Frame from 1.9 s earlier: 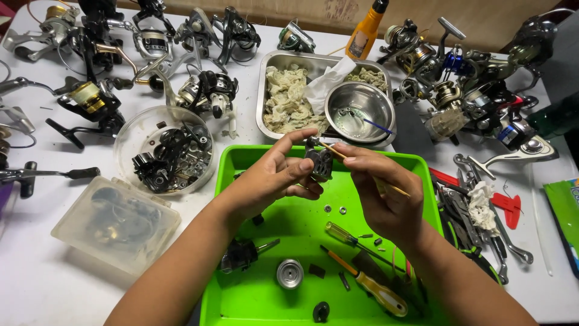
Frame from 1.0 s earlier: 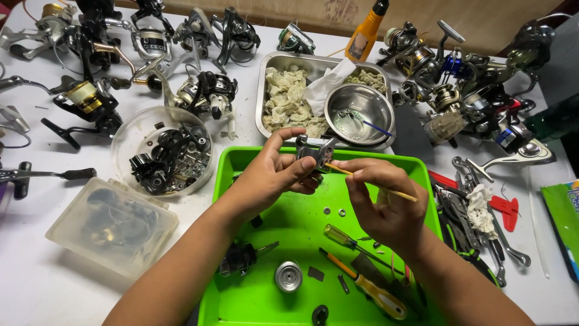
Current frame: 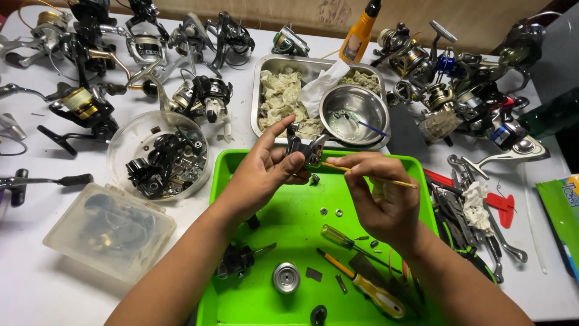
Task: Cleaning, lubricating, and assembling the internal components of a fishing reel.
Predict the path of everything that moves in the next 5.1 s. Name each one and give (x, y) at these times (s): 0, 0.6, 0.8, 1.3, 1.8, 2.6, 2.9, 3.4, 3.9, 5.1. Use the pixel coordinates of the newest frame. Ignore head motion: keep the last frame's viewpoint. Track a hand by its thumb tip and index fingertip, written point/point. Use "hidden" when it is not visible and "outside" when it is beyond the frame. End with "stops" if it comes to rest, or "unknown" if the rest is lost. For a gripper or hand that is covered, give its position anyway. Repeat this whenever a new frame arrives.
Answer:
thin yellow-handled brush: (367, 175) (371, 171) (370, 169) (375, 166) (363, 180) (366, 168) (371, 162) (364, 173) (370, 170) (359, 187)
left hand: (299, 156)/(293, 120) (301, 158)/(293, 118) (301, 159)/(294, 120) (303, 160)/(293, 119) (303, 160)/(292, 119) (302, 159)/(290, 120) (302, 156)/(298, 126) (302, 158)/(296, 126) (305, 161)/(299, 130) (308, 166)/(291, 120)
right hand: (344, 174)/(351, 174) (350, 174)/(356, 175) (353, 170)/(359, 170) (354, 171)/(360, 171) (342, 179)/(346, 180) (346, 172)/(354, 171) (354, 164)/(362, 165) (339, 174)/(347, 173) (346, 170)/(355, 168) (334, 180)/(337, 185)

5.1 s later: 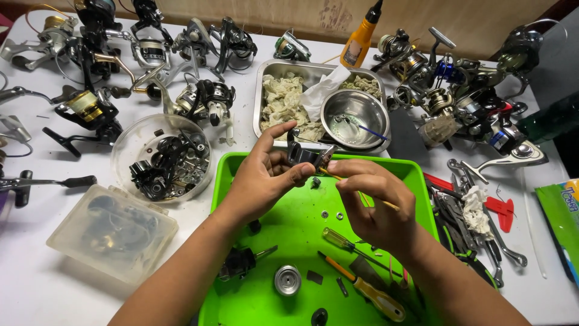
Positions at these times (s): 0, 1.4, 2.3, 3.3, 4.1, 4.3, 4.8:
thin yellow-handled brush: (359, 189) (374, 174) (381, 170) (369, 177) (374, 169) (369, 171) (363, 177)
left hand: (310, 169)/(293, 123) (307, 163)/(296, 126) (299, 155)/(303, 138) (301, 156)/(303, 137) (301, 155)/(299, 136) (303, 160)/(300, 138) (305, 165)/(295, 136)
right hand: (335, 183)/(338, 187) (353, 175)/(358, 176) (361, 170)/(367, 167) (347, 175)/(351, 175) (356, 172)/(360, 166) (352, 173)/(354, 167) (344, 178)/(343, 175)

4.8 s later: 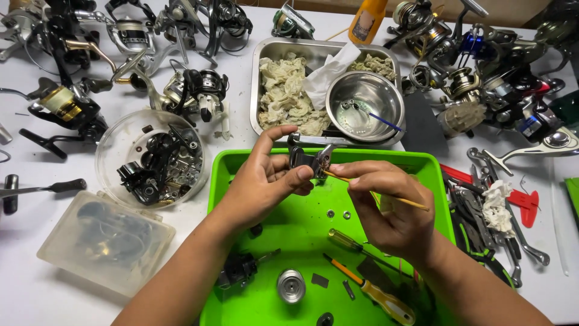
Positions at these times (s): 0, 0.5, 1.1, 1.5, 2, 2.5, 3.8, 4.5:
black and silver reel rotor: (309, 160) (310, 160) (312, 160) (314, 164) (312, 161) (309, 158) (315, 171) (295, 147)
thin yellow-handled brush: (375, 190) (374, 195) (382, 190) (385, 192) (383, 195) (375, 197) (380, 192) (399, 176)
left hand: (308, 171)/(297, 132) (312, 175)/(295, 125) (310, 175)/(298, 124) (316, 179)/(301, 128) (315, 178)/(298, 124) (317, 179)/(287, 117) (326, 201)/(312, 154) (310, 171)/(295, 127)
right hand: (352, 190)/(352, 188) (351, 193)/(350, 193) (355, 190)/(356, 190) (362, 195)/(363, 190) (360, 197)/(362, 194) (353, 195)/(352, 195) (358, 192)/(361, 188) (380, 176)/(388, 171)

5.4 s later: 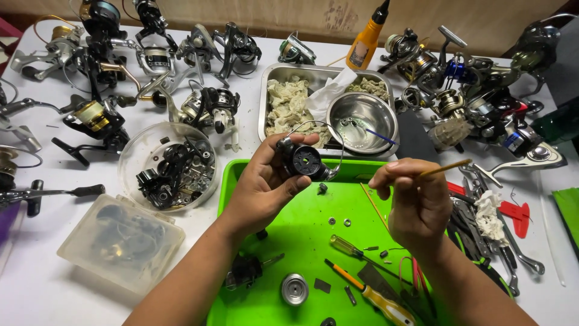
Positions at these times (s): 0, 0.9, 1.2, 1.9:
black and silver reel rotor: (304, 160) (306, 166) (307, 166) (312, 173)
thin yellow-handled brush: (421, 175) (385, 194) (377, 206) (365, 213)
left hand: (306, 180)/(303, 143) (314, 197)/(302, 147) (313, 199)/(302, 148) (318, 202)/(308, 157)
right hand: (403, 182)/(393, 175) (350, 192)/(354, 184) (341, 201)/(349, 193) (334, 208)/(335, 200)

